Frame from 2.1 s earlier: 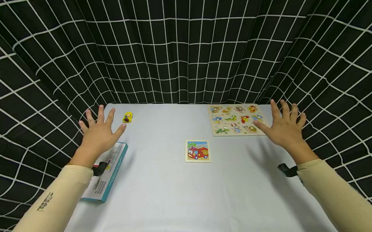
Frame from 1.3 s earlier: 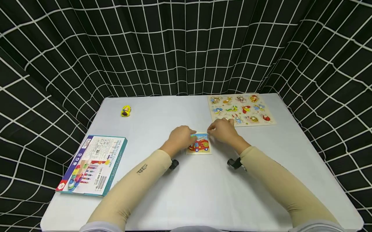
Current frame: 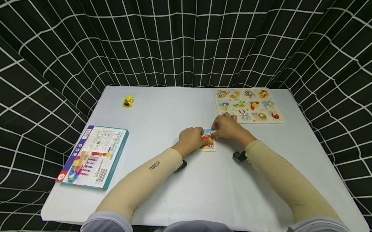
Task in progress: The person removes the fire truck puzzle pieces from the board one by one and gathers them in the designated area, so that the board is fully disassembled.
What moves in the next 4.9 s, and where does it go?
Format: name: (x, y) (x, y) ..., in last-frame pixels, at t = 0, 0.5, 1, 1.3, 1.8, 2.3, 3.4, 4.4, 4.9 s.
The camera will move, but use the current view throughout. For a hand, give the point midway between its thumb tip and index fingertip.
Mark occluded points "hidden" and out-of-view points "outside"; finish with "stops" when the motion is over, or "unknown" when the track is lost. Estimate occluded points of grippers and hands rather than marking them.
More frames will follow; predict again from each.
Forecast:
blue sky corner puzzle piece with ladder tip: (210, 132) (246, 131) stops
blue and green sky edge puzzle piece: (205, 131) (205, 131) (205, 131) (205, 131) (202, 132) (204, 131) (231, 131) stops
left hand: (209, 138) (209, 138) (205, 136) (200, 136) (201, 136) (201, 136) (199, 139) (197, 141) (197, 140)
right hand: (217, 134) (252, 132) (242, 129) (213, 133) (210, 133) (214, 131) (231, 129) (203, 130) (201, 129)

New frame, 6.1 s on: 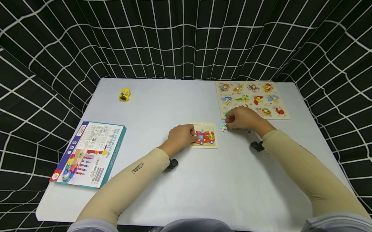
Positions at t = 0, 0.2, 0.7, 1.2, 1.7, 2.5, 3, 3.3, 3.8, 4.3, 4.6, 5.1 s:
red puzzle piece with yellow hose reel: (211, 136) (211, 136) (211, 136) (208, 136) (209, 135) (249, 138) hidden hidden hidden hidden hidden (249, 139)
red puzzle piece with blue side window: (203, 136) (203, 136) (203, 136) (203, 136) (203, 136) (203, 136) (203, 136) (195, 135) (207, 134) (236, 139) stops
right hand: (231, 124) (228, 124) (216, 134) (214, 137) (217, 135) (253, 138) (209, 133) (204, 133) (217, 132) (243, 138) (234, 135) (202, 136)

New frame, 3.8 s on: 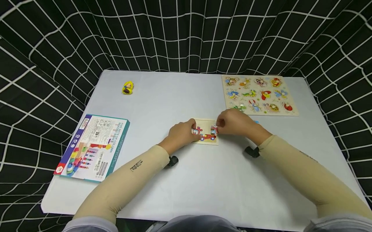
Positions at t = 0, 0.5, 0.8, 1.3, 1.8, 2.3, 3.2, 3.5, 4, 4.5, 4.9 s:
red puzzle piece with blue side window: (214, 130) (243, 136) stops
puzzle piece with fire truck windshield eyes: (196, 131) (196, 131) (196, 131) (198, 132) (199, 130) (228, 135) hidden hidden hidden hidden (228, 136)
corner puzzle piece with truck rear wheel: (212, 139) (212, 139) (212, 139) (212, 139) (212, 139) (212, 139) (212, 139) (212, 139) (214, 139) (218, 139) (255, 151)
left hand: (201, 134) (201, 134) (200, 136) (199, 139) (200, 140) (200, 140) (206, 141) stops
right hand: (224, 129) (250, 135) (241, 132) (207, 132) (210, 131) (238, 137) (219, 142) (216, 143) (219, 141) (227, 142) (262, 153)

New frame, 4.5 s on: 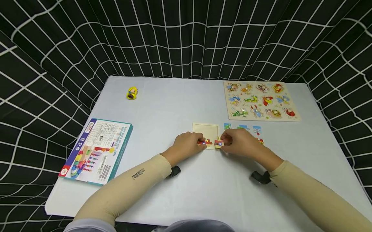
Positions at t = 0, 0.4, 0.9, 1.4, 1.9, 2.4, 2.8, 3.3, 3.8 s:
corner puzzle piece with truck rear wheel: (219, 144) (257, 156) (261, 155) hidden hidden hidden hidden hidden hidden
red edge puzzle piece with truck front wheel: (206, 143) (206, 143) (206, 143) (206, 143) (205, 142) (228, 149) (246, 155) (246, 155) hidden
left hand: (208, 145) (207, 145) (208, 144) (202, 142) (201, 143) (202, 143) (202, 143) (199, 139) (199, 137)
right hand: (228, 146) (264, 158) (265, 157) (221, 145) (216, 145) (241, 150) (257, 157) (227, 144) (205, 140)

